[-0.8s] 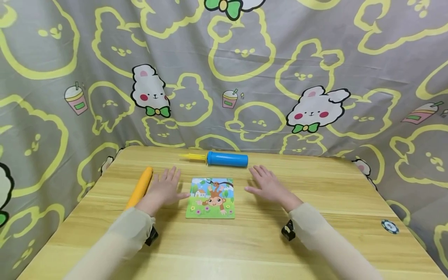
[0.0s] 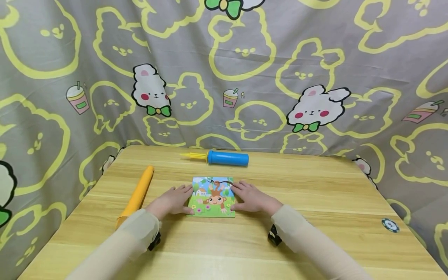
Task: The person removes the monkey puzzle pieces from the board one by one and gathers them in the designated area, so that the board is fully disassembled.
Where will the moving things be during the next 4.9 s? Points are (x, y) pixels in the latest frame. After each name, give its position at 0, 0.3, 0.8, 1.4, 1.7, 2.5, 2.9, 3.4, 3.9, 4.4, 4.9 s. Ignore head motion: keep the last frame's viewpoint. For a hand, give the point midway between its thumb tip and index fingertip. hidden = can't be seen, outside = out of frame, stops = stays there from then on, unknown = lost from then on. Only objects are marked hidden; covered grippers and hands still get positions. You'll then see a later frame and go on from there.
monkey puzzle board: (212, 197) (214, 197) (229, 203) (244, 211) stops
sky and leaf corner puzzle piece: (200, 184) (202, 184) (216, 188) (229, 195) stops
monkey tail puzzle piece: (214, 184) (214, 185) (229, 189) (243, 196) (243, 196) hidden hidden hidden hidden hidden hidden
tree branch corner puzzle piece: (226, 184) (228, 185) (242, 190) (257, 197) (257, 197) hidden hidden hidden hidden hidden hidden
house and grass puzzle piece: (199, 195) (200, 196) (215, 202) (229, 209) stops
monkey face puzzle piece: (213, 197) (214, 197) (230, 203) (244, 212) stops
right hand: (231, 198) (232, 199) (248, 205) (264, 214) (264, 210) (229, 198) (226, 199) (225, 200) (226, 200) (226, 199) (229, 192)

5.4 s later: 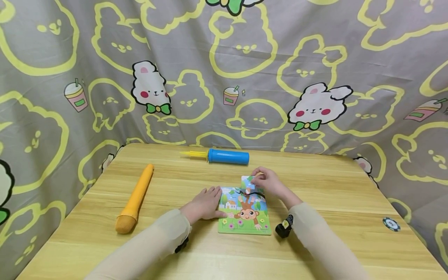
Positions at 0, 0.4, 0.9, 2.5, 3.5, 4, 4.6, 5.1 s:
sky and leaf corner puzzle piece: (249, 183) (270, 180) (278, 183) stops
right hand: (252, 180) (275, 177) (282, 181) (249, 189) (237, 200) (237, 199) (237, 199) (240, 196)

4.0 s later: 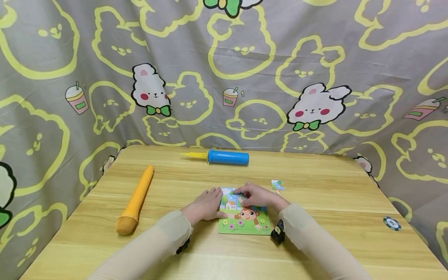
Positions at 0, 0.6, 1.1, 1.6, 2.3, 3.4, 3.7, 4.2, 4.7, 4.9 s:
monkey tail puzzle piece: (242, 196) (242, 195) (244, 195) (244, 195) (261, 184) (304, 186) stops
right hand: (237, 199) (237, 199) (240, 196) (243, 193) (267, 181) (310, 183) (310, 184) (308, 179) (276, 178) (263, 187)

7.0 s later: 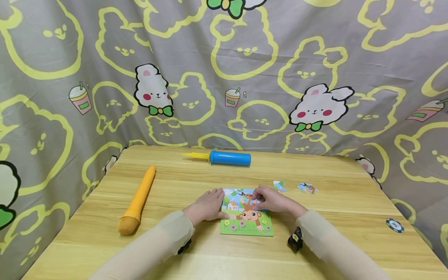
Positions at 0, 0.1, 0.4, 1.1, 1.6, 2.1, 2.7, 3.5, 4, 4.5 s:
tree branch corner puzzle piece: (258, 198) (258, 198) (259, 197) (257, 196) (259, 195) (285, 179) (334, 184) (338, 190) stops
right hand: (254, 206) (254, 205) (254, 205) (252, 201) (256, 193) (290, 175) (341, 180) (345, 190) (344, 185) (311, 169)

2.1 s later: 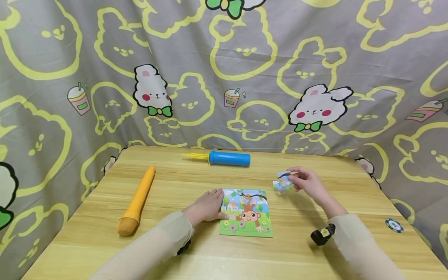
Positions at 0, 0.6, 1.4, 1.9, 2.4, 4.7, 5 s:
tree branch corner puzzle piece: (284, 180) (333, 185) (337, 191) stops
right hand: (290, 175) (341, 180) (345, 190) (343, 185) (311, 170) (235, 213) (235, 212)

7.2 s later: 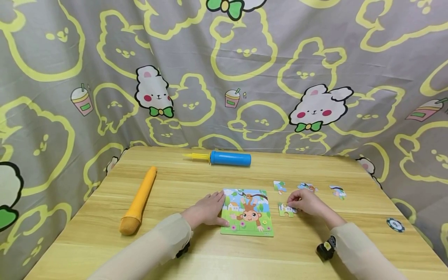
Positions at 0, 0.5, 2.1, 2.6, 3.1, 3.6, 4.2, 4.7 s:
right hand: (290, 205) (287, 203) (245, 209) stops

